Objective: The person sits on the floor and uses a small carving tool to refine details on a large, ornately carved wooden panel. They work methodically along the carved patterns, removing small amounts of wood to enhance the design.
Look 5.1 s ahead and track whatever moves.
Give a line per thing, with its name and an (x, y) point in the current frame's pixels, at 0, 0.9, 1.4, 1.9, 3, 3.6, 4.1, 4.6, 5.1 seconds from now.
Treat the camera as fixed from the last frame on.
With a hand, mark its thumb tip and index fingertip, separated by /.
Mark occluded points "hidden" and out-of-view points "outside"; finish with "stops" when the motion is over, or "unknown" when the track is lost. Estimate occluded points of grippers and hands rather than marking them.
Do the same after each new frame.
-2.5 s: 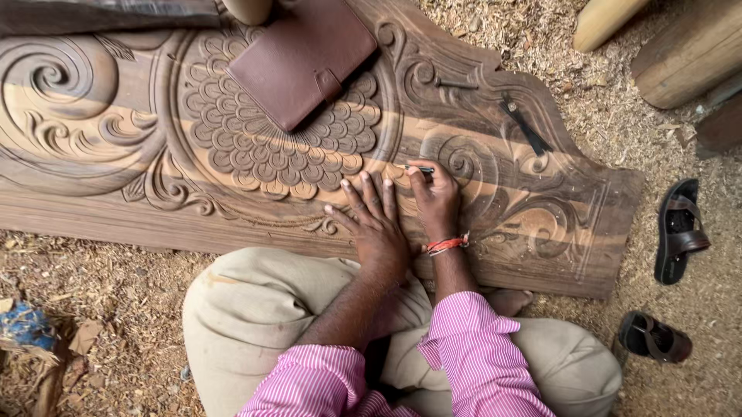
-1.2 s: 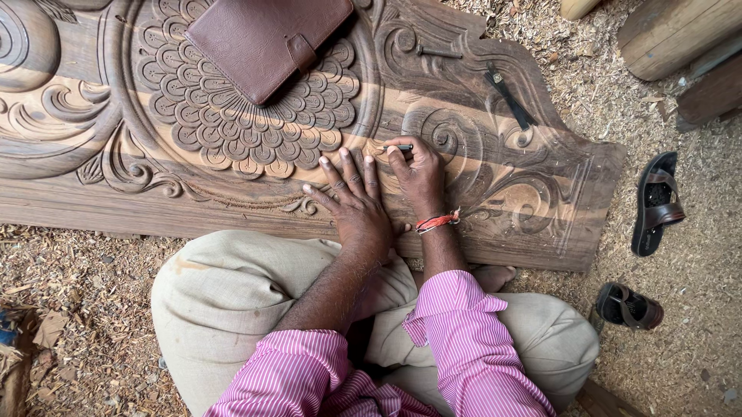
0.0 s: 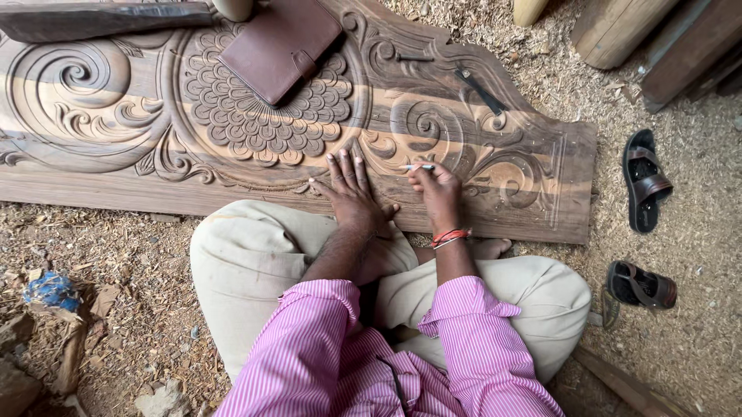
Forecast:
small metal carving tool: (419, 167) (402, 167) (390, 159) (379, 148) (402, 165) (433, 158) (475, 179) (433, 169) (434, 165)
right hand: (418, 166)/(412, 164) (400, 169)/(399, 158) (388, 161)/(388, 153) (376, 152)/(377, 141) (400, 165)/(400, 160) (436, 158)/(435, 152) (477, 177)/(474, 171) (430, 169)/(429, 162) (432, 167)/(435, 163)

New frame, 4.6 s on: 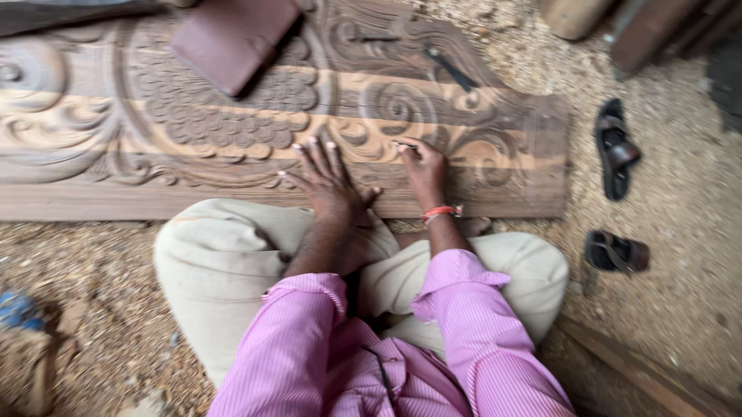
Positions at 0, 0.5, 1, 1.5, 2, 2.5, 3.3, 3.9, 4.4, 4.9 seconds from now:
right hand: (401, 146)/(401, 140) (404, 144)/(406, 140) (399, 143)/(402, 137) (401, 144)/(399, 139) (396, 144)/(399, 141) (398, 144)/(400, 141) (395, 149)/(397, 144) (400, 144)/(400, 136) (408, 144)/(407, 139) (419, 138)/(416, 138)

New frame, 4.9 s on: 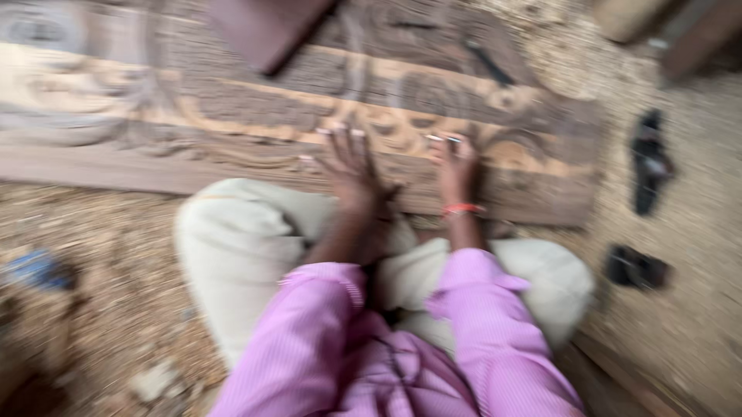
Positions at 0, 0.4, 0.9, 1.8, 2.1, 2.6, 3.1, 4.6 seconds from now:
small metal carving tool: (442, 139) (431, 137) (431, 137) (423, 141) (419, 144) (441, 136) (429, 130) (429, 140)
left hand: (403, 188)/(362, 132) (395, 176)/(352, 125) (394, 184)/(349, 121) (393, 179)/(350, 125) (391, 179)/(350, 125) (393, 179)/(350, 125) (393, 174)/(352, 118) (395, 181)/(354, 128)
right hand: (446, 136)/(442, 135) (429, 135)/(426, 132) (426, 136)/(424, 133) (420, 142)/(421, 139) (415, 144)/(415, 143) (441, 134)/(438, 130) (426, 131)/(430, 126) (426, 142)/(428, 137)

